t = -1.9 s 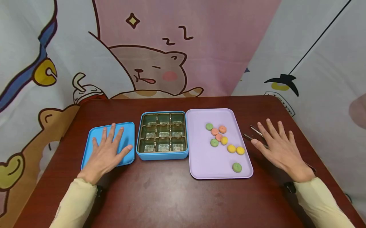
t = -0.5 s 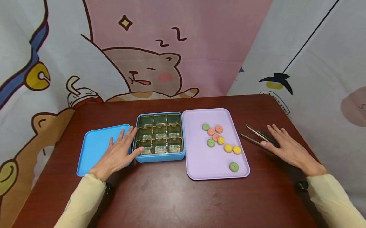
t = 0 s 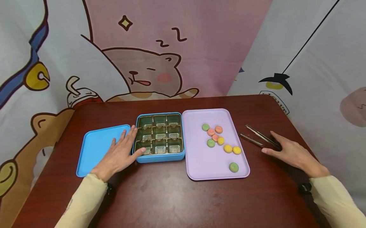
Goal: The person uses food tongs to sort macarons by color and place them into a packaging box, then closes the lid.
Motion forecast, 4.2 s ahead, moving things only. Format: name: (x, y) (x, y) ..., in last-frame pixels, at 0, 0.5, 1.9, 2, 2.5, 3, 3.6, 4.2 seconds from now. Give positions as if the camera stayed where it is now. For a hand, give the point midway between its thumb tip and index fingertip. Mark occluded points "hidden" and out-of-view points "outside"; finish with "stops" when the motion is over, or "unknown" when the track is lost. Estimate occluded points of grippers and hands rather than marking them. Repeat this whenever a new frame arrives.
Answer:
metal food tongs: (271, 146) (271, 146) (267, 142) (265, 141) (255, 138) (246, 135) (238, 135) (238, 133)
right hand: (273, 142) (276, 148) (268, 142) (266, 141) (257, 140) (247, 138) (240, 138) (240, 136)

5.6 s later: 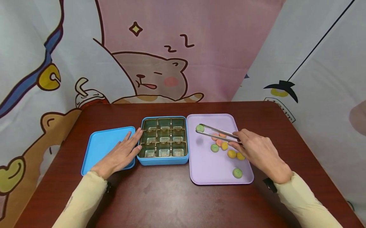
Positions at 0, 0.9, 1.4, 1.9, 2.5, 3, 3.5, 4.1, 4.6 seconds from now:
metal food tongs: (236, 139) (215, 141) (202, 145) (188, 146) (181, 146) (179, 146) (186, 146) (218, 141) (241, 148)
green macaron: (200, 129) (177, 135) (162, 143) (153, 148) (149, 151) stops
right hand: (238, 142) (215, 143) (201, 147) (192, 148) (185, 150) (183, 149) (191, 148) (220, 144) (244, 153)

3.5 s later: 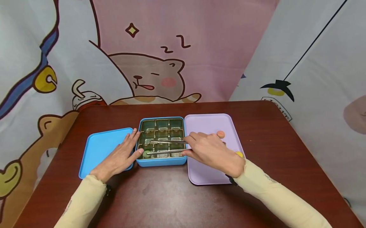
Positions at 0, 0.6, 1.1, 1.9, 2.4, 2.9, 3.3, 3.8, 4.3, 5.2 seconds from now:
metal food tongs: (184, 146) (216, 141) (239, 147) (250, 155) (249, 156) (248, 156) (248, 155) (248, 152) (247, 150) (240, 143)
green macaron: (213, 148) (213, 148) (213, 148) (213, 148) (212, 151) (212, 150) (211, 150) (210, 145) (209, 141) (201, 135)
right hand: (189, 148) (217, 143) (242, 152) (252, 159) (251, 160) (249, 160) (248, 160) (249, 157) (248, 153) (241, 147)

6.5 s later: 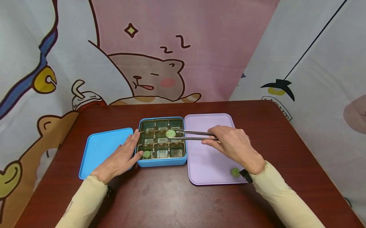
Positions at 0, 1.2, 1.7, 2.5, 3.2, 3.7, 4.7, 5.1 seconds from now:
metal food tongs: (211, 137) (188, 131) (182, 130) (176, 130) (179, 131) (195, 130) (232, 137) (244, 144)
green macaron: (171, 134) (152, 132) (148, 134) (147, 137) (148, 141) stops
right hand: (211, 142) (191, 135) (186, 136) (179, 135) (183, 136) (198, 134) (236, 144) (247, 150)

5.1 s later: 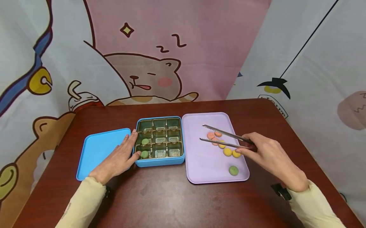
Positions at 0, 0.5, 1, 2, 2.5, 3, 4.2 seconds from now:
metal food tongs: (241, 142) (254, 146) (263, 153) (276, 167) (276, 168) (275, 168) (269, 163)
green macaron: (233, 170) (233, 170) (233, 170) (233, 170) (233, 170) (234, 170) (228, 159)
right hand: (244, 148) (256, 153) (265, 157) (276, 170) (276, 171) (275, 171) (269, 166)

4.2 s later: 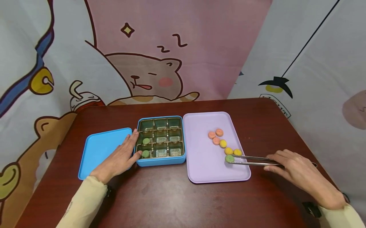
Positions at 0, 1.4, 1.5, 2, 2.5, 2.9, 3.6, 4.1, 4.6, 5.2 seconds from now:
metal food tongs: (271, 162) (260, 149) (260, 148) (255, 144) (250, 140) (243, 136) (231, 131) (215, 127) (202, 125) (193, 121)
green macaron: (229, 159) (219, 142) (218, 140) (213, 136) (208, 132) (202, 129) (190, 124) (176, 123) (164, 123) (156, 120)
right hand: (271, 166) (260, 153) (260, 152) (255, 148) (248, 144) (243, 141) (231, 134) (217, 131) (204, 129) (193, 123)

